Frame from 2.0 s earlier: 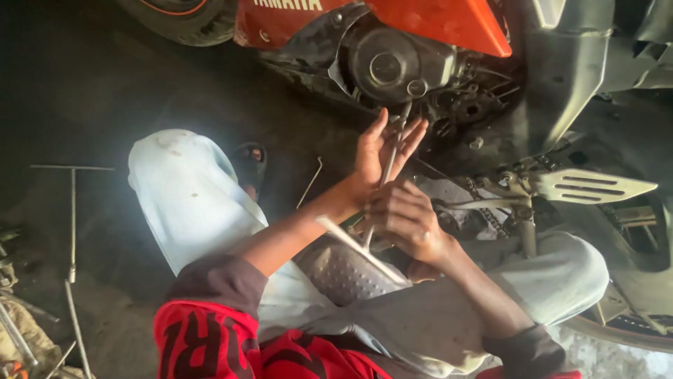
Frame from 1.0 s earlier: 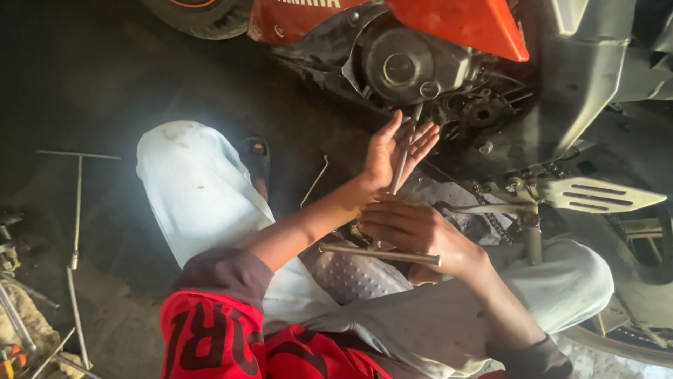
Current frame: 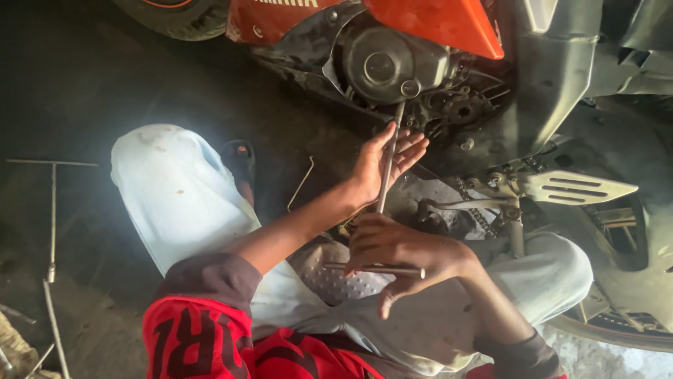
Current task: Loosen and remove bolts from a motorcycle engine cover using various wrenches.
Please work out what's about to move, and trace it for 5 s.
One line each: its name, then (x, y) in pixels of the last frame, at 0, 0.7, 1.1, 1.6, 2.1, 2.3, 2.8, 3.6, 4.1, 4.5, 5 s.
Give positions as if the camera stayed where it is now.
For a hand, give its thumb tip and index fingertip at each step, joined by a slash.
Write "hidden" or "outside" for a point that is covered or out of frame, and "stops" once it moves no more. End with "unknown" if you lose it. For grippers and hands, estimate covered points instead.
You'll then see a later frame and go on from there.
T-handle socket wrench: (385, 187) (383, 181) (392, 178) (402, 179) (407, 178) (406, 170) (407, 172) (402, 181) (400, 184) (412, 182) (359, 216)
left hand: (389, 124)/(406, 134) (398, 113)/(410, 126) (385, 147)/(417, 155) (331, 145)/(392, 143) (357, 132)/(377, 128) (371, 135)/(380, 122) (322, 110)/(369, 107) (334, 120)/(377, 110) (336, 130)/(379, 114) (348, 146)/(381, 139) (363, 156)/(368, 155)
right hand: (383, 323)/(344, 277) (376, 261)/(369, 256) (382, 274)/(367, 251) (396, 253)/(374, 244) (399, 244)/(379, 232) (401, 240)/(382, 226) (400, 215)/(386, 186) (413, 259)/(465, 151) (396, 266)/(423, 173) (369, 243)/(365, 198) (367, 272)/(351, 242)

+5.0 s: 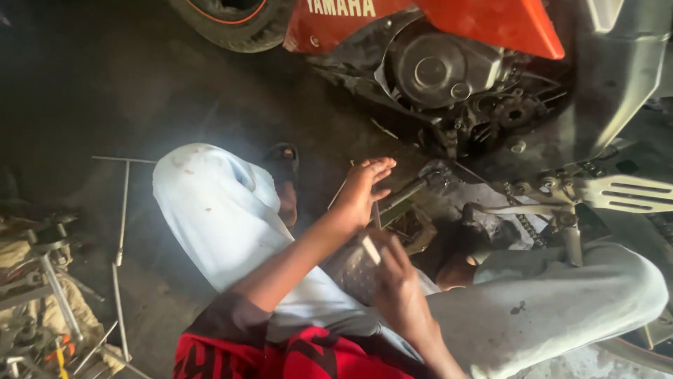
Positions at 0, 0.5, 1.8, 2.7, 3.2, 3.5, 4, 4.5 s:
T-handle socket wrench: (376, 221) (381, 217) (451, 232) (504, 336) stops
offset ring spanner: (336, 194) hidden (345, 190) (442, 276) (552, 332) (592, 289) (499, 253) (417, 197)
left hand: (383, 162)/(388, 162) (359, 150)/(359, 153) (336, 200)/(334, 198) (420, 266)/(413, 267) (512, 290)/(506, 293) (542, 343)/(529, 348) (421, 255)/(408, 256) (387, 197)/(375, 201)
right hand: (384, 277)/(368, 247) (380, 236)/(381, 226) (422, 257)/(427, 256) (478, 331)/(480, 297) outside/(484, 368) (452, 321)/(454, 312) (403, 300)/(408, 292) unknown

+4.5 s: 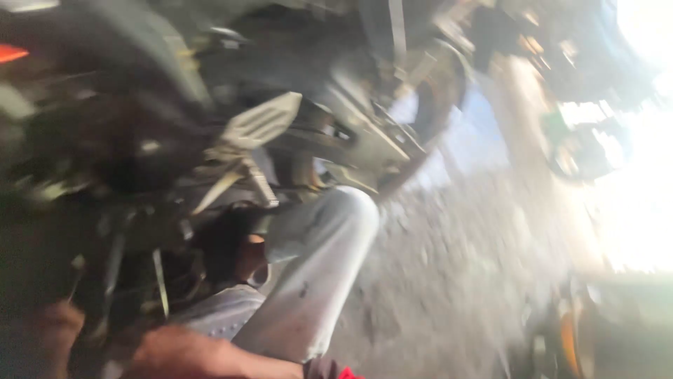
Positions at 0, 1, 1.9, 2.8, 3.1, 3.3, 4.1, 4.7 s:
offset ring spanner: (73, 290) (114, 303) (179, 144) (157, 149) (152, 154) (151, 153) (143, 153) (139, 158)
left hand: (80, 304)/(76, 318) (102, 329)/(107, 338) (125, 245)/(111, 237) (116, 260)/(102, 255) (119, 261)/(103, 251) (120, 260)/(102, 249) (121, 259)/(104, 245) (111, 265)/(100, 267)

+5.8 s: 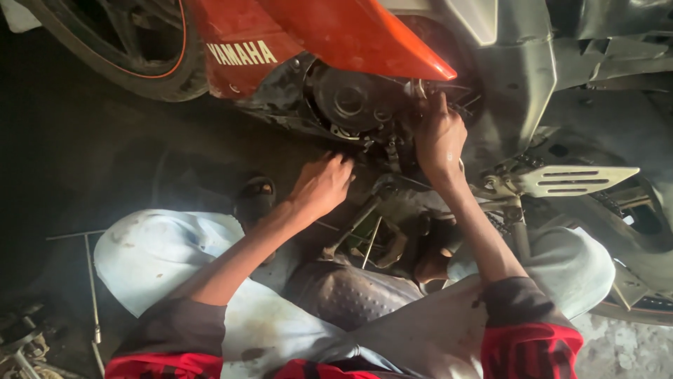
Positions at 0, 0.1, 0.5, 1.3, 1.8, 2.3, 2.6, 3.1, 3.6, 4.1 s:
offset ring spanner: (439, 126) (439, 125) (448, 120) (450, 131) (494, 96) (492, 90) (491, 87) (489, 78) (482, 76) (488, 71)
left hand: (351, 176)/(346, 168) (352, 176)/(347, 169) (351, 176)/(347, 169) (348, 181)/(345, 169) (349, 184)/(347, 169) (348, 182)/(348, 165) (348, 183)/(350, 164) (354, 184)/(354, 167) (357, 180)/(354, 168) (403, 123)/(411, 75)
right hand: (422, 107)/(430, 98) (424, 106)/(430, 96) (435, 97)/(434, 95) (450, 104)/(450, 97) (507, 84)/(499, 92) (506, 88)/(500, 90) (505, 90)/(503, 86) (502, 74)/(510, 73) (489, 69)/(507, 67) (501, 73)/(523, 63)

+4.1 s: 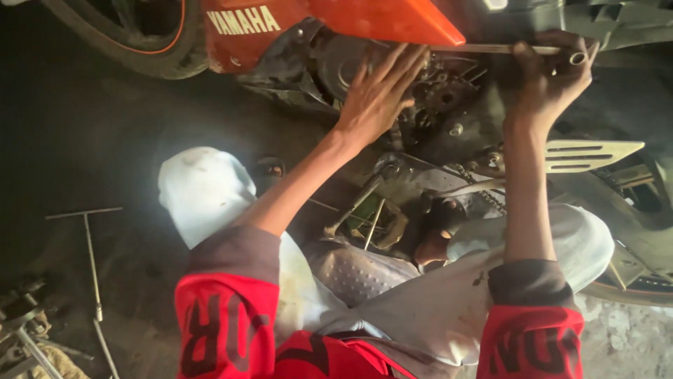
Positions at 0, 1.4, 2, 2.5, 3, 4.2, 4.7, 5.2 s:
offset ring spanner: (503, 49) hidden hidden hidden (464, 38) (442, 101) (425, 110) (430, 97)
left hand: (411, 106)/(422, 54) (415, 102)/(413, 41) (415, 97)/(414, 39) (429, 62)/(420, 40) (425, 67)/(424, 50) (409, 65)/(409, 51) (379, 85)/(399, 54) (368, 110)/(391, 68)

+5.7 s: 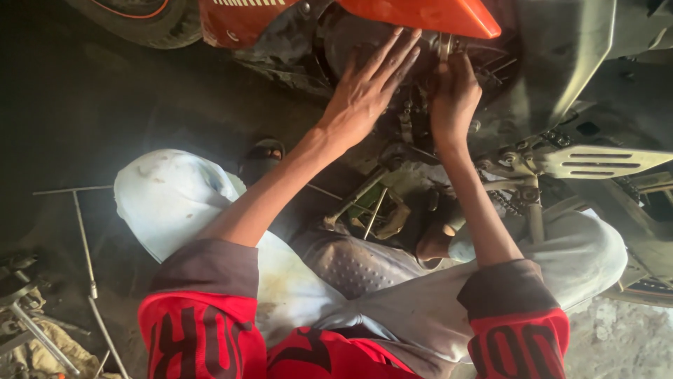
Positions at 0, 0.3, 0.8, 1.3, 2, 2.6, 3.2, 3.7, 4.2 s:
offset ring spanner: (449, 84) (450, 83) (451, 78) (527, 57) (459, 95) (430, 93) (424, 88) (417, 92) (445, 86)
left hand: (374, 86)/(417, 47) (376, 89)/(417, 49) (383, 90)/(414, 51) (388, 100)/(417, 50) (386, 91)/(412, 47) (380, 88)/(414, 44) (381, 88)/(415, 44) (387, 75)/(428, 34) (377, 71)/(427, 28)
right hand: (445, 67)/(438, 67) (445, 63)/(439, 63) (453, 63)/(446, 60) (507, 60)/(499, 52) (460, 79)/(453, 79) (435, 80)/(427, 82) (433, 77)/(423, 82) (423, 78)/(419, 82) (442, 78)/(436, 83)

